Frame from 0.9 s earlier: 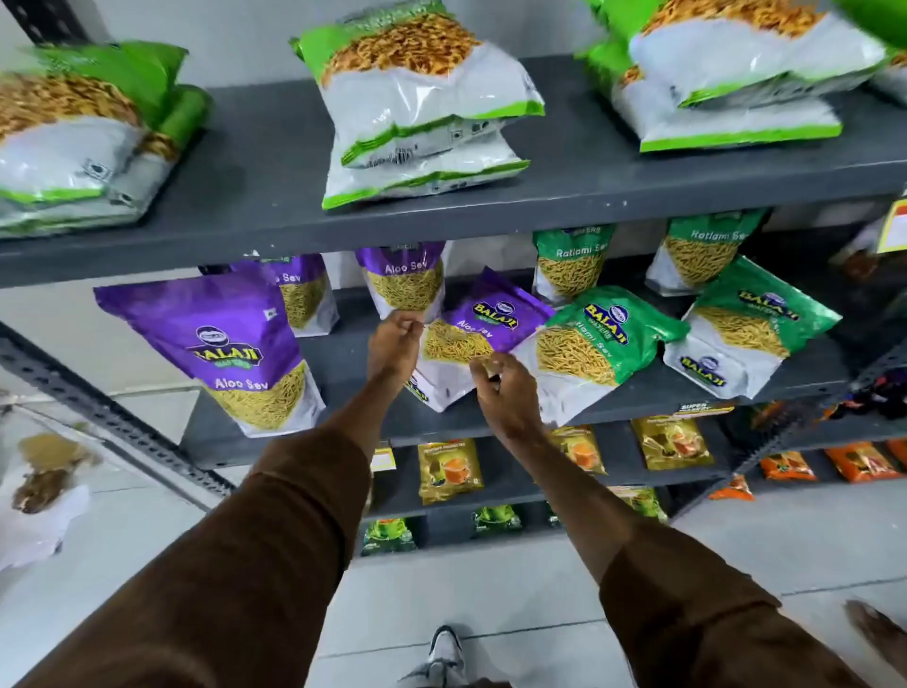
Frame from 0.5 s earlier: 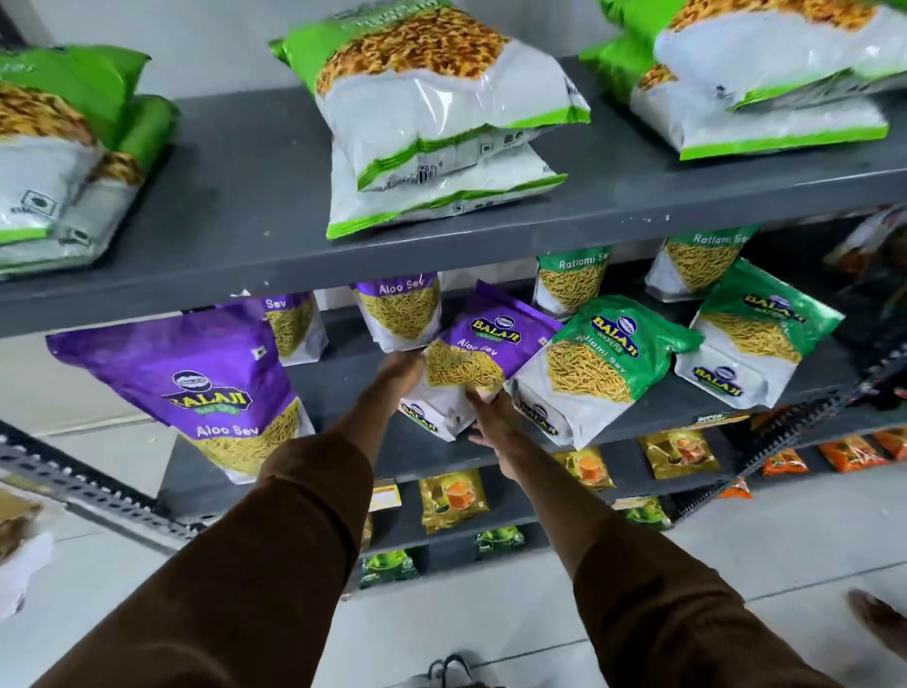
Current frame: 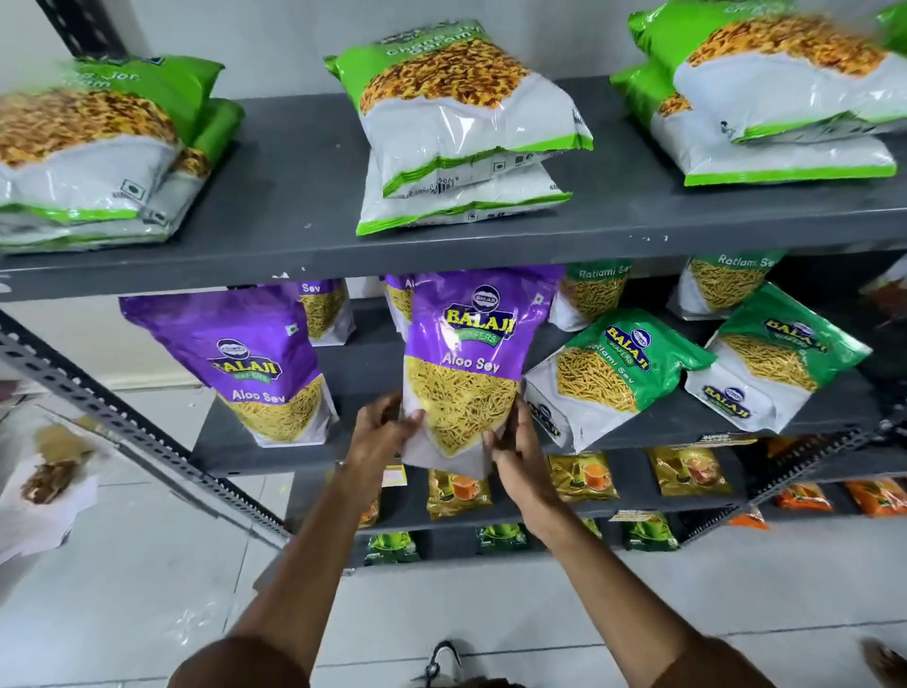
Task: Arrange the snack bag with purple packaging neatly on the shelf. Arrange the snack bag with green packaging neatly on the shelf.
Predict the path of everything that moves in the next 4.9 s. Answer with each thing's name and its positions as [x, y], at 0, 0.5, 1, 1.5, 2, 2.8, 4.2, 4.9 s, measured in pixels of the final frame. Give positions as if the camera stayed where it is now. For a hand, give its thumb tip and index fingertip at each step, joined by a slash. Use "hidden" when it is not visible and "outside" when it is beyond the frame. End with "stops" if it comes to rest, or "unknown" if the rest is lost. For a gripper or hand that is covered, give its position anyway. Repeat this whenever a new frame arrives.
purple Balaji Aloo Sev bag: [468, 366] [437, 389] [431, 351] stops
green Balaji Ratlami Sev bag: [607, 374] [607, 374] [607, 374] [607, 374] [606, 376] [665, 437] [617, 337] [617, 337]
green Balaji Ratlami Sev bag: [772, 357] [772, 357] [772, 357] [772, 357] [772, 357] [772, 357] [772, 357] [790, 366]
left hand: [418, 422]/[418, 401] [401, 468]/[394, 434] [410, 406]/[396, 376] [489, 425]/[478, 410] [558, 370]/[550, 382] [635, 519]/[601, 517] [591, 401]/[576, 380] [742, 366]/[731, 369]
right hand: [485, 441]/[504, 393] [482, 469]/[494, 410] [451, 383]/[473, 366] [532, 383]/[557, 344] [610, 412]/[619, 409] [734, 541]/[735, 465] [673, 376]/[691, 337] [803, 405]/[803, 394]

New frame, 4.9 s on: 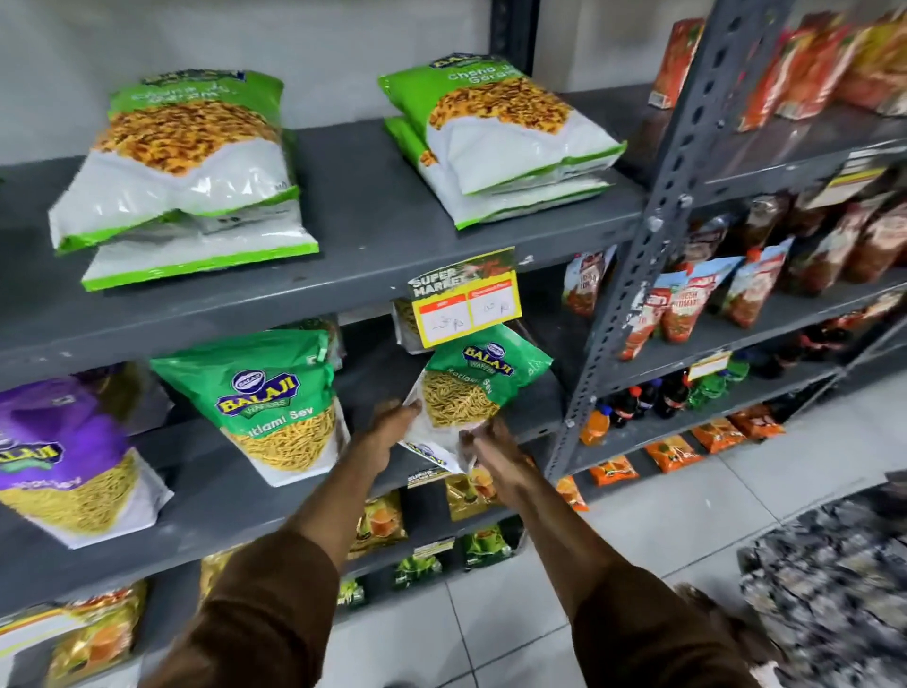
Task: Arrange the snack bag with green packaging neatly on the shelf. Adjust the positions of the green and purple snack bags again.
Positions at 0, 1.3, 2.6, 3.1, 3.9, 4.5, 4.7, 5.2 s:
green Balaji Ratlami Sev bag: [269, 407] [269, 407] [269, 407] [269, 407] [285, 399] [319, 388] stops
green Balaji Ratlami Sev bag: [471, 393] [465, 373] [465, 350] [483, 351] stops
left hand: [420, 404]/[418, 408] [449, 449]/[421, 423] [457, 416]/[436, 401] [420, 462]/[397, 439] [278, 465]/[262, 452] [190, 510]/[172, 496] [61, 543]/[20, 535] [41, 526]/[30, 501]
right hand: [467, 434]/[469, 422] [510, 449]/[502, 401] [490, 402]/[495, 373] [452, 431]/[458, 398] [314, 443]/[340, 397] [279, 479]/[303, 434] [200, 511]/[216, 464] [78, 517]/[119, 463]

